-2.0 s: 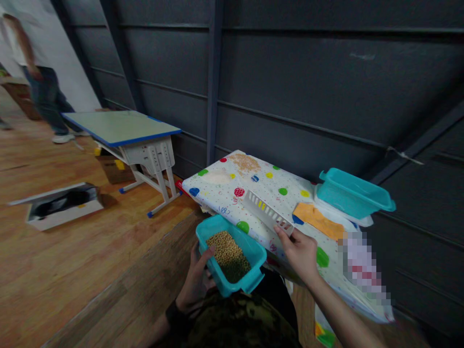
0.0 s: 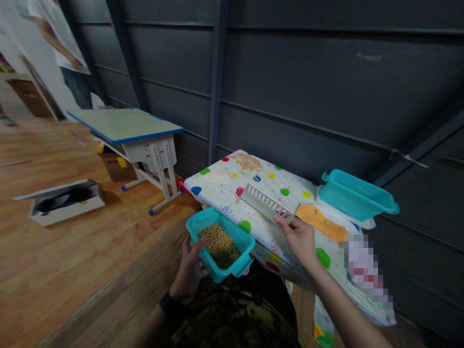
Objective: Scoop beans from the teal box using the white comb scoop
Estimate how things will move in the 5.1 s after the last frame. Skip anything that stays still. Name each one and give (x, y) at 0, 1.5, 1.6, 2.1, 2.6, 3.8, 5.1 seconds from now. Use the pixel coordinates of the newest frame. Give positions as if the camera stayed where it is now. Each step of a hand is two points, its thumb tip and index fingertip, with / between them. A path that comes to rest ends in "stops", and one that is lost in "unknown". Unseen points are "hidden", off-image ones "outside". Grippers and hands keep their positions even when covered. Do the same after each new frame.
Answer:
white slotted comb scoop: (266, 205) (263, 210) (262, 211) (259, 212) (264, 198) (285, 202) (269, 181)
right hand: (275, 215)/(275, 225) (270, 221)/(273, 235) (270, 219)/(274, 234) (267, 224)/(265, 229) (272, 210)/(269, 214) (293, 209)/(295, 222) (269, 195)/(266, 194)

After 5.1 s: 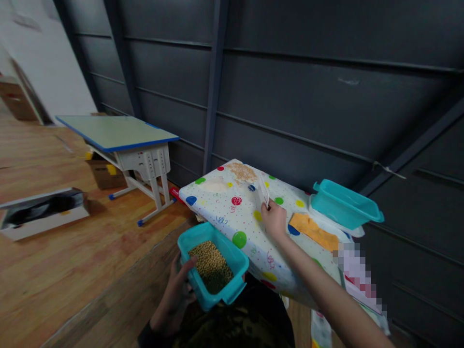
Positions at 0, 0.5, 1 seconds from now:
white slotted comb scoop: (263, 190) (241, 187) (265, 194)
right hand: (264, 204)/(260, 203) (240, 201)/(238, 198) (264, 207)/(263, 211)

